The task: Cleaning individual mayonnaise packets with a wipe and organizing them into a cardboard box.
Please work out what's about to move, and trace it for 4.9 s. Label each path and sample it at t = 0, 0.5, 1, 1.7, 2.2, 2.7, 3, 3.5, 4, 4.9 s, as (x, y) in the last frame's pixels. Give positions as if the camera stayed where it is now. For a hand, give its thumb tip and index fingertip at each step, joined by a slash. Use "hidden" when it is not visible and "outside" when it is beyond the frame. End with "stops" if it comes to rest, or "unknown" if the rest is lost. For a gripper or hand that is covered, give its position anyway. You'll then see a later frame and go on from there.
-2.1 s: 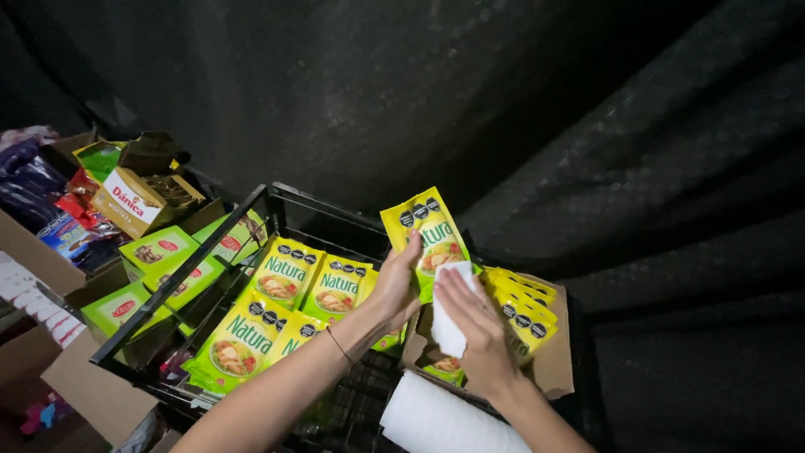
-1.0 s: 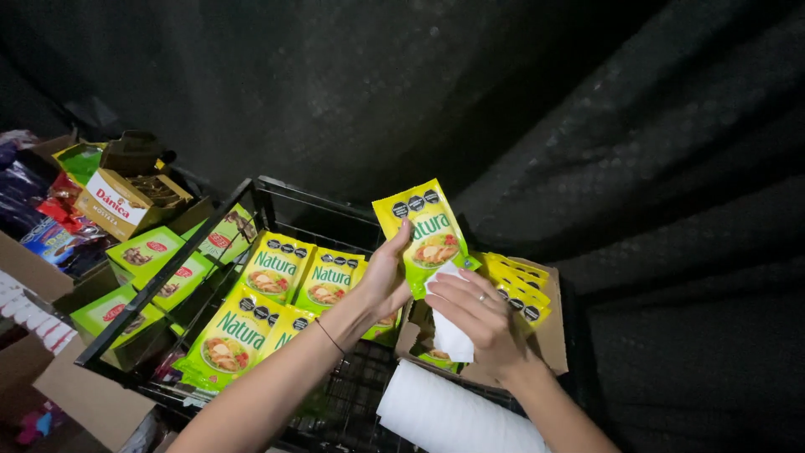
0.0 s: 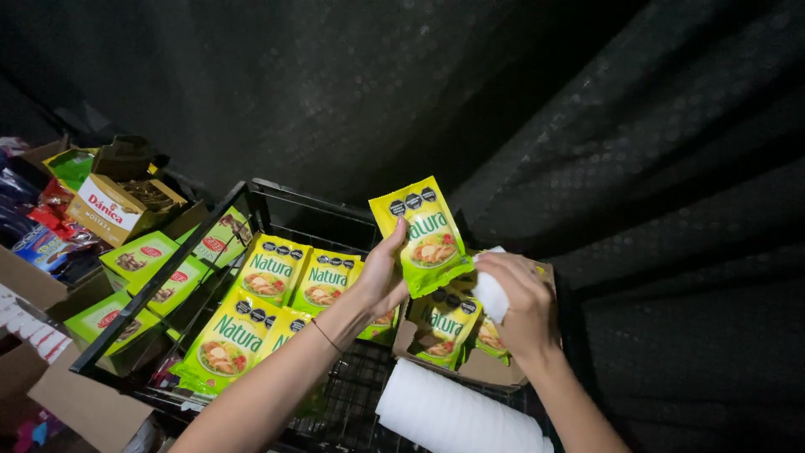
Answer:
yellow-green Natura mayonnaise packet: (421, 237) (429, 235) (430, 242) (430, 244) (428, 242) (440, 248) (431, 246) (435, 252) (439, 258) (448, 270)
white paper wipe: (491, 286) (438, 304) (487, 280) (502, 306) (442, 295) (438, 282) (449, 280) (455, 275) (444, 284) (459, 269)
left hand: (408, 216)/(439, 225) (408, 222)/(450, 237) (402, 218)/(453, 229) (403, 218)/(450, 227) (399, 220)/(446, 230) (409, 221)/(461, 234) (396, 213)/(453, 224) (415, 218)/(461, 232) (411, 223)/(463, 238) (425, 222)/(473, 246)
right hand: (484, 278)/(476, 267) (427, 305)/(418, 282) (485, 281)/(477, 242) (491, 298)/(475, 276) (436, 306)/(432, 264) (438, 286)/(419, 251) (453, 284)/(434, 249) (464, 287)/(453, 238) (443, 286)/(424, 246) (452, 277)/(445, 228)

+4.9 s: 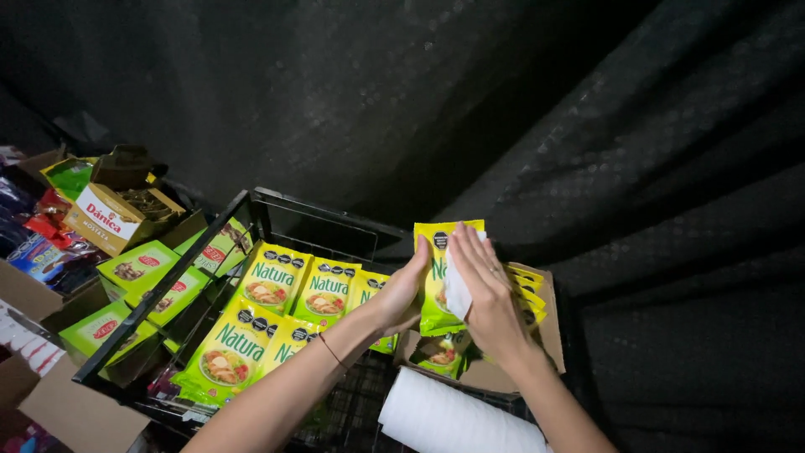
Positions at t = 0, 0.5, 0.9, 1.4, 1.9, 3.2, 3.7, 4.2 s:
yellow-green Natura mayonnaise packet: (449, 277) (452, 282) (455, 284) (440, 272) (426, 258) (457, 245) (446, 235) (454, 247)
white paper wipe: (460, 276) (448, 284) (434, 279) (429, 323) (461, 321) (530, 281) (526, 278) (491, 267)
left hand: (427, 230)/(473, 253) (431, 235)/(469, 252) (407, 226)/(460, 237) (412, 228)/(448, 254) (386, 218)/(428, 208) (430, 239)/(431, 222) (449, 234)/(450, 220) (459, 243)/(457, 229)
right hand: (453, 283)/(446, 235) (445, 283)/(425, 246) (446, 275)/(416, 239) (433, 320)/(402, 290) (440, 306)/(446, 271) (485, 263)/(503, 248) (498, 251)/(493, 242) (478, 255)/(474, 230)

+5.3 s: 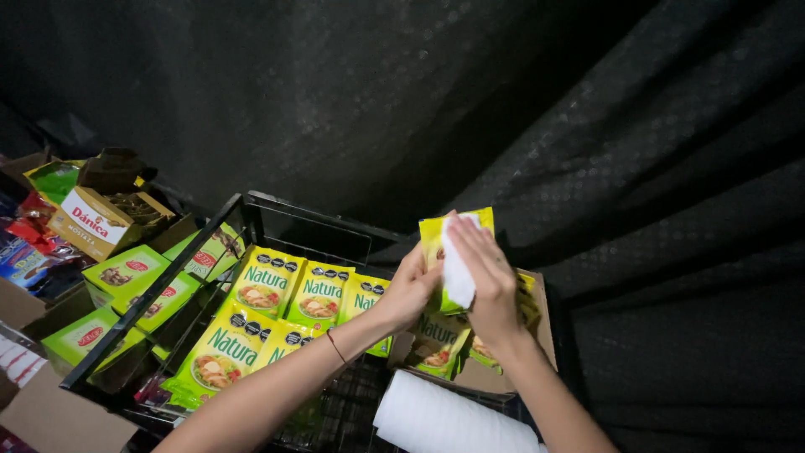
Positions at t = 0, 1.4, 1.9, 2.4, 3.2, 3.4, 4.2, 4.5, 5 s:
yellow-green Natura mayonnaise packet: (462, 259) (441, 247) (434, 244) (434, 244) (431, 240) (424, 236) (421, 236) (426, 239) (428, 241)
white paper wipe: (459, 262) (432, 287) (472, 273) (434, 292) (453, 279) (423, 307) (436, 312) (457, 303) (477, 294)
left hand: (456, 262)/(462, 225) (416, 232)/(439, 229) (409, 226)/(430, 218) (408, 227)/(425, 219) (421, 227)/(442, 229) (412, 237)/(431, 243) (394, 223)/(429, 227) (404, 225)/(439, 229) (406, 222)/(436, 228)
right hand: (452, 258)/(444, 229) (435, 284)/(414, 255) (472, 276)/(463, 237) (430, 291)/(413, 267) (447, 282)/(434, 254) (421, 302)/(401, 281) (418, 305)/(402, 291) (437, 293)/(432, 284) (454, 278)/(460, 276)

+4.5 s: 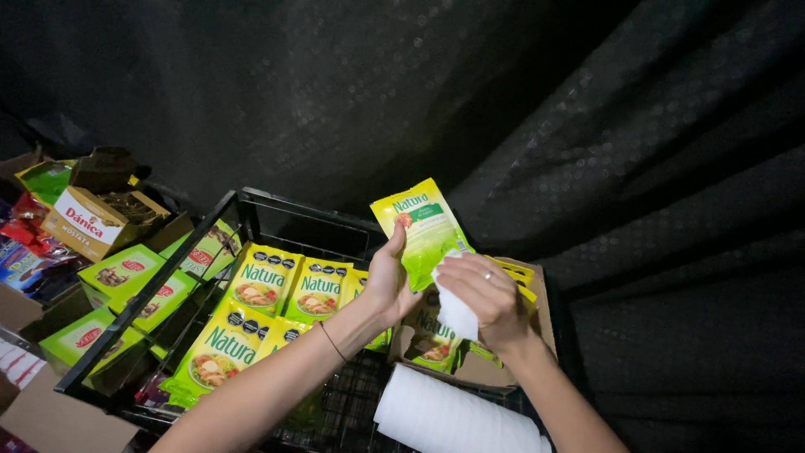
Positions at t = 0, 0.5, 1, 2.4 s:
yellow-green Natura mayonnaise packet: (423, 234) (425, 236) (435, 243) (480, 315)
white paper wipe: (455, 298) (475, 289) (475, 267) (504, 283)
left hand: (400, 221)/(436, 224) (402, 217)/(433, 223) (420, 224)/(441, 226) (487, 296)/(481, 251)
right hand: (435, 289)/(430, 279) (452, 273)/(458, 271) (471, 268)/(460, 244) (471, 310)/(482, 290)

